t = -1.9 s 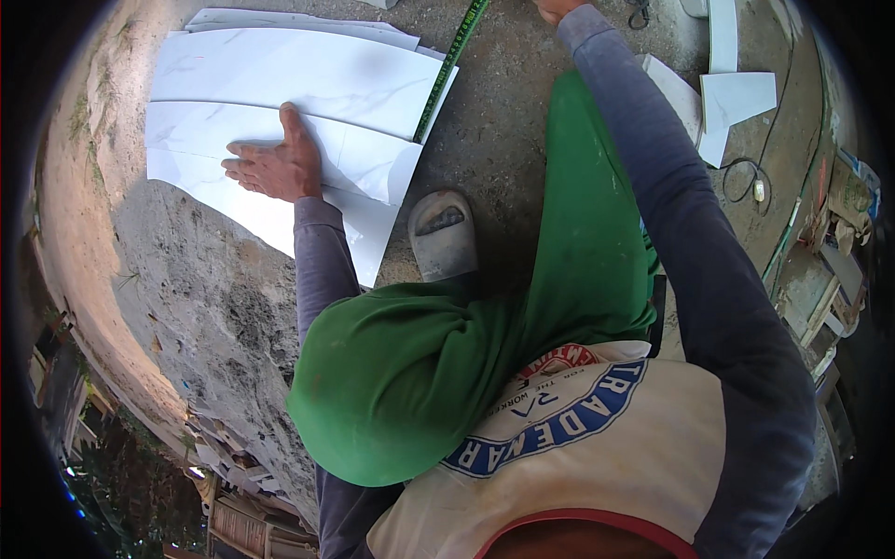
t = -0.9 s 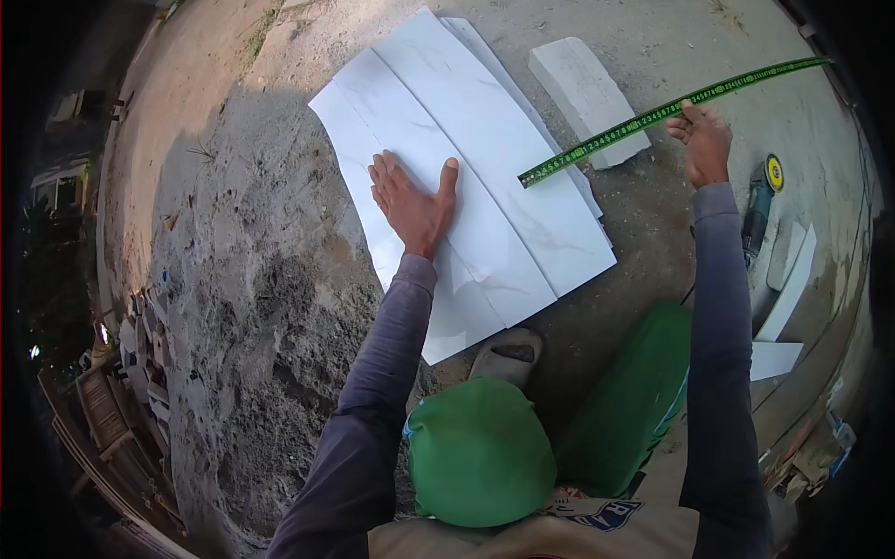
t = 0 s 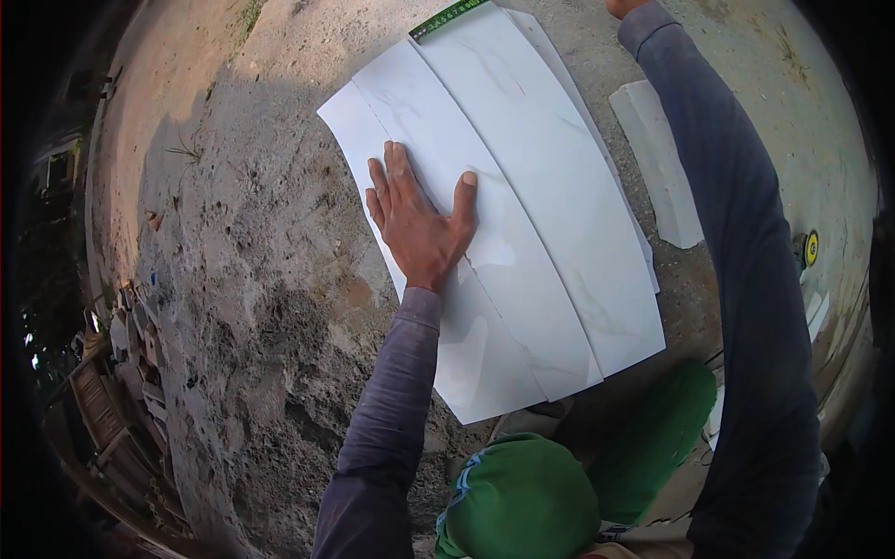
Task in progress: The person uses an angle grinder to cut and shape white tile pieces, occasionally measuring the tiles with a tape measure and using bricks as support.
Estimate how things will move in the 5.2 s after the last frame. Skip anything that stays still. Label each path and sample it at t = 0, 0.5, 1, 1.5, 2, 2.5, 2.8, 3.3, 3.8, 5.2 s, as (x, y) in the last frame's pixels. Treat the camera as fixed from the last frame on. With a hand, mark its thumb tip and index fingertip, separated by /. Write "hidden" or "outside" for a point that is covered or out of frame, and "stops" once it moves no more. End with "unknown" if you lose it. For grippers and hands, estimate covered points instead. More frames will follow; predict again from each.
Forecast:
green measuring tape strip: (454, 14) outside outside outside outside outside outside (662, 157) (680, 286) (654, 271)
white marbled tile with uneven edge: (454, 238) (453, 232) (455, 230) (459, 227) (458, 227) (457, 227) (456, 228) (463, 259) (482, 262) (492, 289)
left hand: (474, 178)/(394, 149) (483, 188)/(400, 148) (488, 185)/(408, 145) (487, 187)/(414, 142) unknown
right hand: outside outside outside outside outside outside outside (740, 116)/(733, 119) (742, 261)/(736, 264) (719, 250)/(712, 245)

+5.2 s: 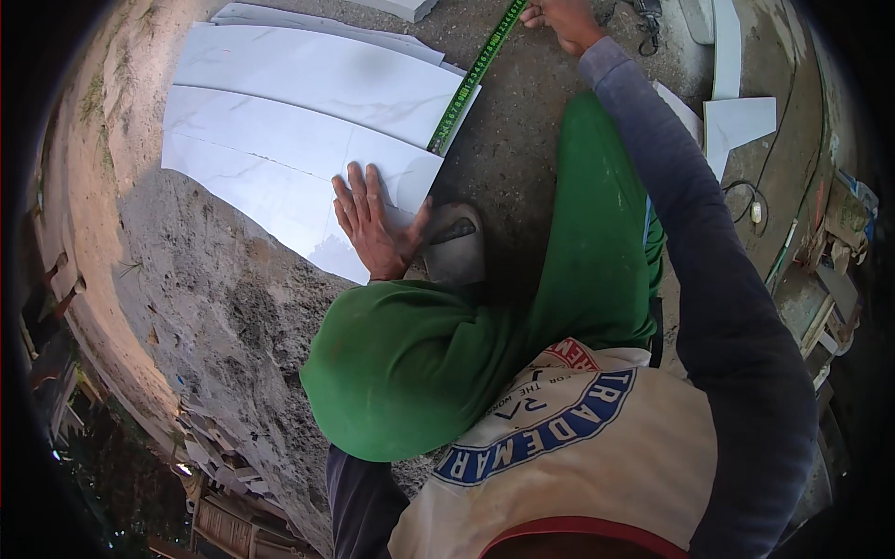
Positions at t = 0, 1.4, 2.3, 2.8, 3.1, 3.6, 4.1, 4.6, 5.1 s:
green measuring tape strip: (487, 59) (523, 13) (216, 14) (219, 8) outside outside outside outside outside
white marbled tile with uneven edge: (296, 168) (288, 163) (279, 162) (276, 155) (275, 155) (274, 155) (273, 155) (291, 155) (287, 164)
left hand: (427, 201)/(370, 164) (407, 195)/(337, 166) (279, 129)/(230, 133) (284, 128)/(235, 129) unknown
right hand: outside outside outside outside outside outside outside outside (551, 141)/(543, 145)

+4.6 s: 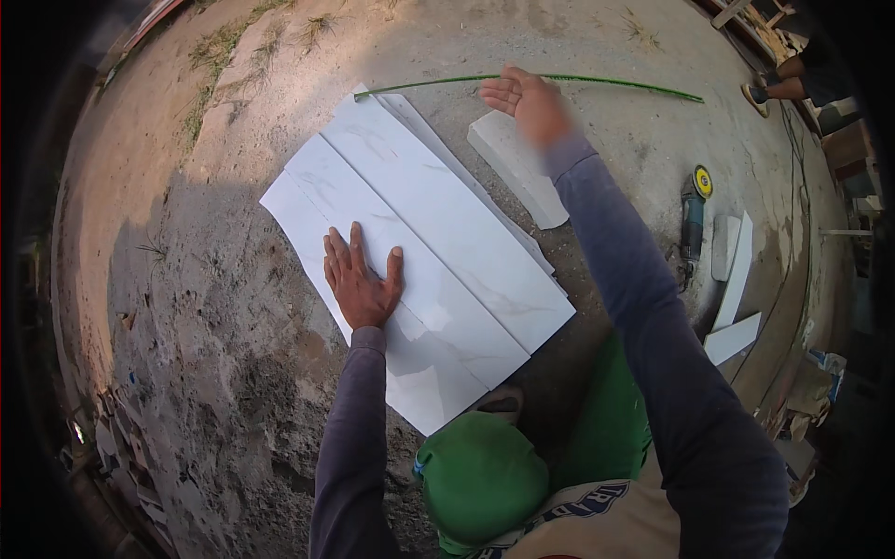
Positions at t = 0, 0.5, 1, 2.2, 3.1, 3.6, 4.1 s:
green measuring tape strip: (538, 77) (509, 79) stops
blue angle grinder with yellow disc: (694, 212) (694, 212) (694, 212) (694, 212) (694, 212) (691, 210) (722, 231)
left hand: (398, 252)/(354, 225) (429, 395)/(453, 353) outside outside outside/(599, 542) (437, 401)/(431, 387) (564, 305)/(554, 288)
right hand: (516, 67)/(506, 74) (603, 361)/(593, 360) (616, 342)/(631, 326) (610, 340)/(623, 323) (616, 334)/(629, 318) (678, 229)/(687, 234) (698, 252)/(695, 250)

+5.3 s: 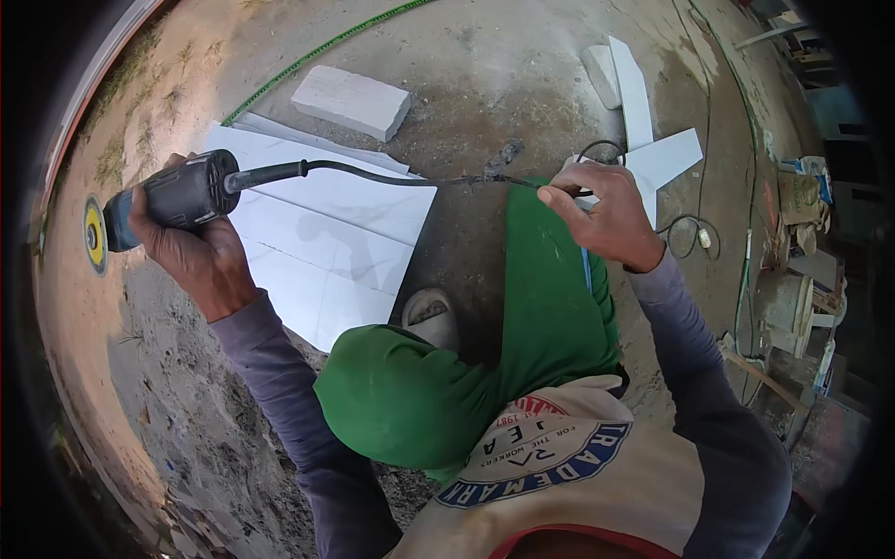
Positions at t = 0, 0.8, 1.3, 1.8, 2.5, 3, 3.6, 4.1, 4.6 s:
blue angle grinder with yellow disc: (157, 207) (86, 272) (320, 72) (400, 127) (624, 33) (460, 106) (395, 158) (389, 177) (391, 186)
left hand: (139, 194)/(156, 173) (64, 287)/(73, 236) (335, 53)/(362, 47) (429, 140)/(435, 118) (482, 184)/(482, 161) (457, 191)/(444, 177) (377, 163)/(419, 162) (384, 170)/(414, 173) (388, 175)/(420, 184)
right hand: (550, 192)/(558, 188) (590, 261)/(593, 257) (708, 362)/(713, 355) (468, 196)/(458, 159) (659, 87)/(661, 53) (477, 151)/(491, 124) (399, 216)/(398, 193) (395, 224)/(395, 222) (401, 225)/(399, 223)

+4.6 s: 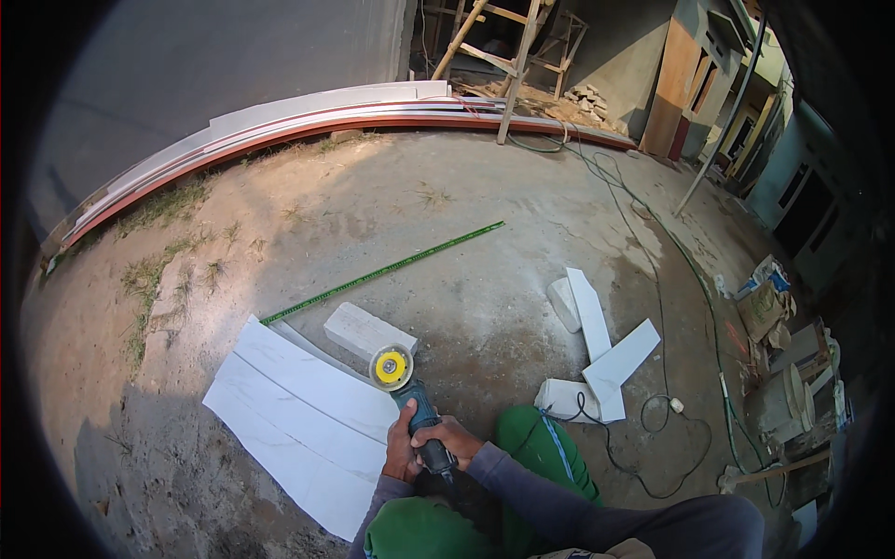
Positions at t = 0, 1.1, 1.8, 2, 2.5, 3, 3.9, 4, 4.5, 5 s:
blue angle grinder with yellow disc: (414, 408) (415, 414) (414, 417) (412, 400) (401, 390) (402, 391) (402, 384) (401, 379) (412, 347) (307, 348)
white marbled tile with uneven edge: (298, 439) (298, 439) (298, 439) (298, 439) (298, 439) (298, 439) (298, 439) (298, 439) (322, 458) (312, 455)
left hand: (407, 402)/(429, 410) (409, 414)/(424, 420) (414, 421)/(429, 426) (418, 411)/(421, 416) (415, 402)/(413, 405) (411, 397)/(411, 415) (427, 403)/(420, 400) (422, 400)/(414, 396) (330, 447)/(272, 403) (334, 451)/(274, 406)
right hand: (417, 438)/(414, 438) (417, 441)/(412, 445) (417, 447)/(416, 446) (414, 435)/(431, 423) (400, 428)/(421, 417) (412, 422)/(432, 411) (411, 418)/(430, 404) (408, 414)/(426, 402) (418, 383)/(422, 374) (322, 376)/(324, 369)

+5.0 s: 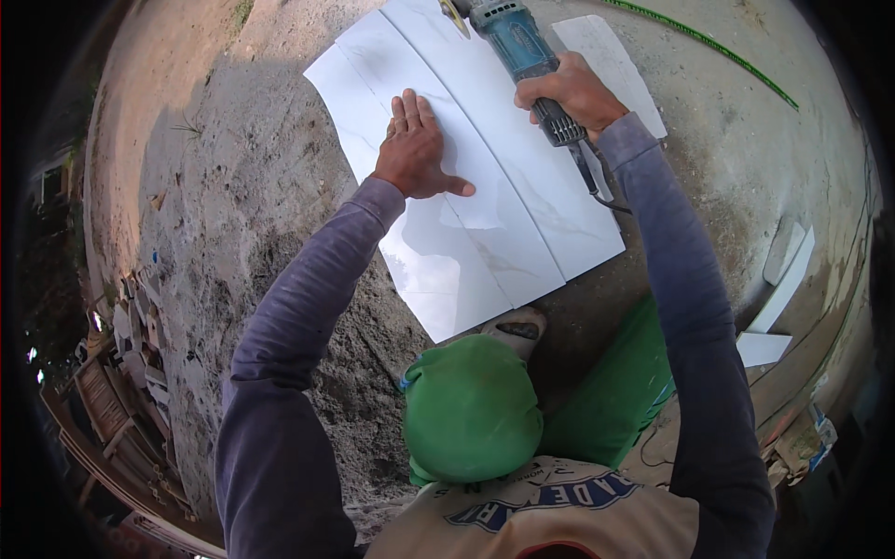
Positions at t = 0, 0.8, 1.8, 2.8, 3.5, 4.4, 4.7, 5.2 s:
blue angle grinder with yellow disc: (517, 45) (436, 18) (436, 20) (472, 59) (545, 162) (602, 279) (617, 314) (657, 334)
white marbled tile with uneven edge: (436, 189) (425, 176) hidden (437, 189) (453, 208) (448, 215) (449, 209) (428, 190)
right hand: (521, 98)/(526, 86) (425, 22)/(432, 31) (425, 25)/(431, 32) (474, 93)/(479, 101) (545, 213)/(547, 207) (602, 330)/(610, 311) (615, 362)/(621, 347) (638, 384)/(645, 364)

